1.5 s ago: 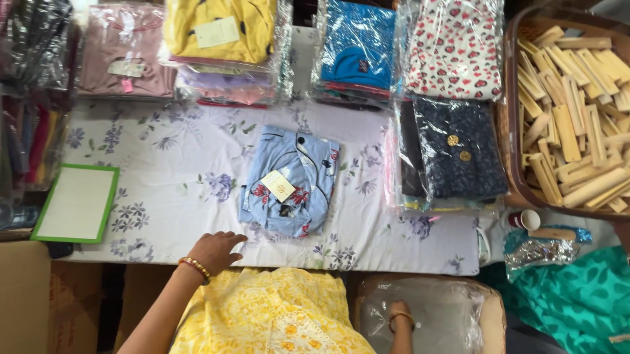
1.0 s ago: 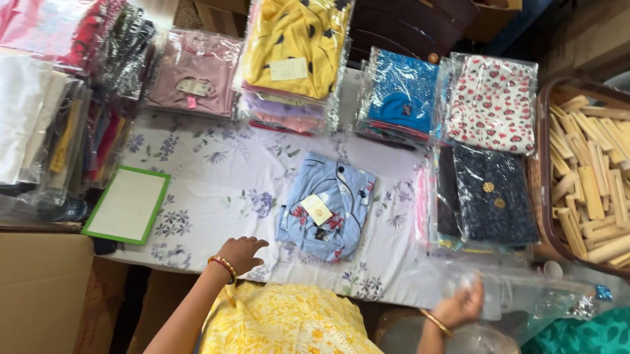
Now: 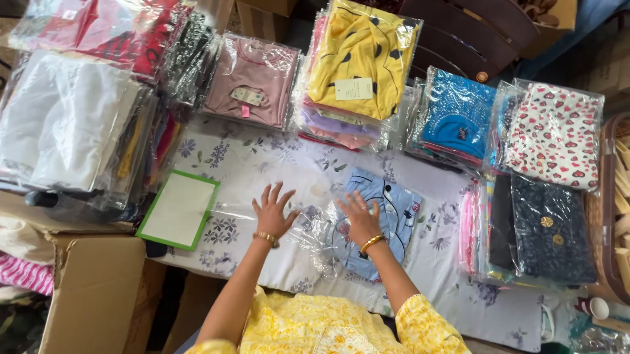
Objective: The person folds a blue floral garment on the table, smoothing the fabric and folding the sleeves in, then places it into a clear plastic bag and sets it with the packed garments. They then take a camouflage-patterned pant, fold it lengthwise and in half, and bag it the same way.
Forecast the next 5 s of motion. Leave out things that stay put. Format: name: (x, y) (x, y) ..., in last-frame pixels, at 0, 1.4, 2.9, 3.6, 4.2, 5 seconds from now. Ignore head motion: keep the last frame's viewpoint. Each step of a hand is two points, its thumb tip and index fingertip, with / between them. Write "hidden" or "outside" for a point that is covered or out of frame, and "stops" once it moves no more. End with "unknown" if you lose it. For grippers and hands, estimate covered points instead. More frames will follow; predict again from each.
blue floral garment: (379, 224) (390, 234) (380, 232) (345, 228) (332, 223) (336, 219)
clear plastic bag: (290, 216) (277, 194) (273, 193) (308, 188) (325, 206) (317, 211)
left hand: (297, 208)/(293, 189) (358, 246)/(348, 221) (319, 223)/(321, 219) (341, 257)/(369, 242) (364, 289)/(391, 275) (299, 249)/(290, 243)
right hand: (353, 229)/(334, 205) (405, 249)/(419, 236) (392, 261)/(393, 242) (362, 257)/(353, 241) (345, 244)/(341, 223) (329, 278)/(323, 248)

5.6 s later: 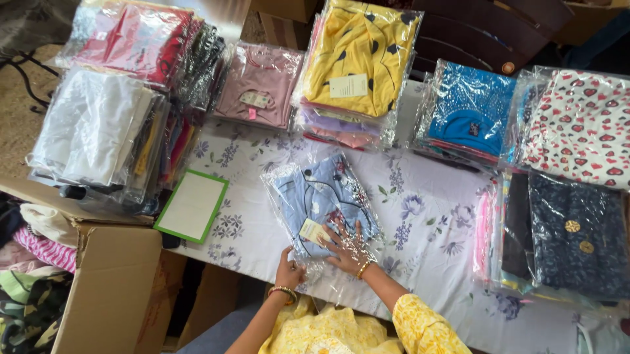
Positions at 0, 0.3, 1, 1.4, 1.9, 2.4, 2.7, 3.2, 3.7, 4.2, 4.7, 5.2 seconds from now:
blue floral garment: (323, 206) (320, 202) (320, 203) (318, 200) (321, 195) (318, 195) (309, 193) (319, 212) (322, 215) (322, 222) (318, 222) (332, 135)
clear plastic bag: (319, 210) (317, 208) (318, 207) (317, 206) (319, 198) (318, 196) (309, 194) (320, 215) (321, 215) (321, 222) (316, 222) (330, 134)
left hand: (306, 267)/(293, 247) (304, 267)/(291, 247) (303, 267)/(288, 243) (304, 266)/(288, 242) (304, 256)/(292, 244) (292, 249)/(286, 241) (279, 245)/(279, 232) (278, 267)/(279, 253) (292, 238)/(285, 235) (295, 246)/(289, 235) (287, 238)/(279, 226) (286, 159)/(278, 140)
right hand: (326, 259)/(318, 236) (325, 248)/(314, 230) (332, 249)/(320, 231) (331, 249)/(321, 228) (397, 235)/(400, 228) (383, 224)/(384, 214) (373, 217)/(369, 215) (383, 245)/(382, 240) (360, 234)/(368, 237) (362, 235)/(369, 232) (357, 235)/(360, 220) (386, 174)/(390, 160)

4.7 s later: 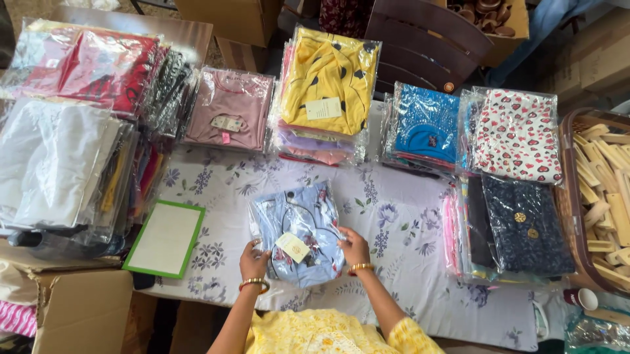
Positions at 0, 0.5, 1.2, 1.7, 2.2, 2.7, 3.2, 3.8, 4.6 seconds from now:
blue floral garment: (299, 234) (317, 145) (338, 72) (327, 75) stops
clear plastic bag: (297, 234) (315, 145) (338, 71) (327, 73) stops
left hand: (270, 254)/(260, 243) (274, 171)/(265, 154) (304, 82)/(292, 58) (320, 101)/(313, 76) (296, 247)/(295, 226) (218, 260)/(206, 243) (30, 323)/outside (28, 315)/(16, 306) (194, 257)/(204, 242)
right hand: (338, 242)/(339, 228) (368, 178)/(371, 165) (366, 101)/(376, 91) (361, 120)/(370, 106) (343, 255)/(344, 246) (340, 266)/(344, 241) (340, 263)/(344, 237) (336, 258)/(343, 238) (311, 249)/(311, 220)

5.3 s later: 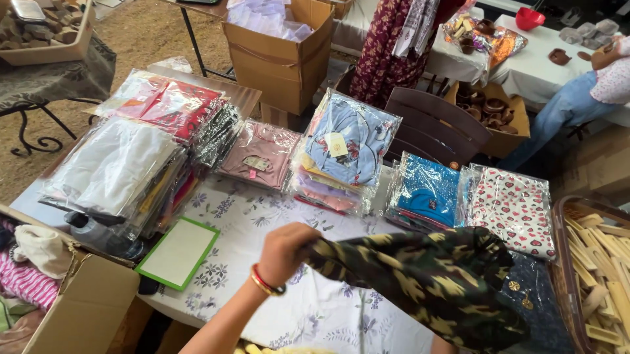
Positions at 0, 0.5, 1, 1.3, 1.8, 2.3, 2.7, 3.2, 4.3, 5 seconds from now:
camouflage pants: (428, 280) (333, 277) (334, 278) (334, 278) (330, 281) (327, 282) (325, 287) (337, 275) (229, 310) (270, 277)
left hand: (312, 245)/(317, 236) (290, 309)/(291, 288) (319, 304)/(326, 271) (320, 288)/(329, 281) (287, 264)/(301, 258) (272, 250)/(277, 250) (272, 264)/(271, 254) (335, 309)/(339, 293) (184, 327)/(181, 303) (212, 272)/(207, 237)
right hand: (382, 298)/(385, 278) (349, 317)/(361, 284) (351, 300)/(353, 290) (343, 299)/(344, 286) (370, 269)/(373, 267) (332, 330)/(327, 293) (314, 336)/(311, 328) (336, 302)/(343, 294) (302, 344)/(292, 331) (377, 279)/(381, 269)

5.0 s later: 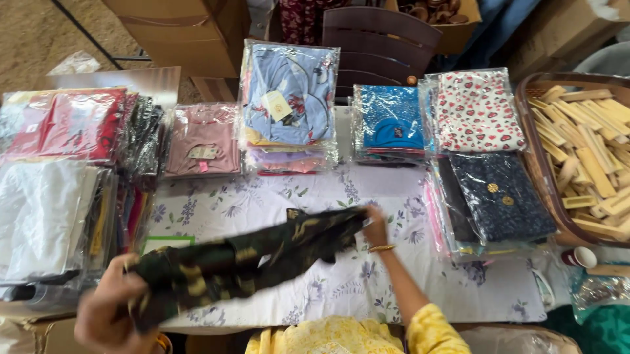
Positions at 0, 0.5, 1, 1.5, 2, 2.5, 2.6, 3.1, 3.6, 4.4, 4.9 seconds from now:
camouflage pants: (251, 261) (279, 261) (273, 264) (271, 256) (260, 230) (274, 223) (275, 224) (272, 223) (272, 234) stops
left hand: (178, 287)/(158, 255) (160, 242)/(159, 241) (151, 279)/(159, 275) (162, 263)/(160, 248) (153, 273)/(146, 257) (165, 264)/(158, 249) (164, 264)/(157, 250) (165, 265)/(158, 249) (166, 272)/(160, 255) (161, 275)/(154, 259) (164, 272)/(150, 262)
right hand: (360, 218)/(361, 208) (365, 267)/(362, 267) (393, 246)/(397, 237) (399, 225)/(401, 218) (383, 233)/(392, 216) (405, 206)/(406, 202) (402, 211)/(405, 210) (410, 206)/(415, 203) (409, 204)/(413, 200) (403, 193)/(397, 193) (400, 206)/(401, 202)

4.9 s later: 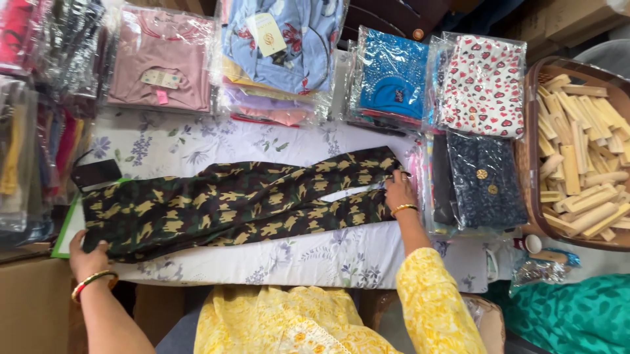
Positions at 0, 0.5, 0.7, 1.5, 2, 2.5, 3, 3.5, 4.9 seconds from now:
camouflage pants: (241, 205) (211, 223) (211, 233) (271, 200) (231, 204) (225, 203) (226, 204) (225, 206) (247, 204)
left hand: (103, 241)/(83, 228) outside outside (122, 230)/(113, 217) (222, 196)/(238, 193) (222, 208)/(212, 193) (233, 203)/(220, 198) (234, 204)/(229, 182) (303, 233)/(304, 227)
right hand: (388, 188)/(389, 183) (435, 195)/(437, 192) (439, 199)/(437, 194) (435, 212)/(433, 207) (292, 226)/(286, 225) (335, 226)/(340, 207) (323, 233)/(329, 213) (311, 234)/(312, 226) (365, 228)/(367, 217)

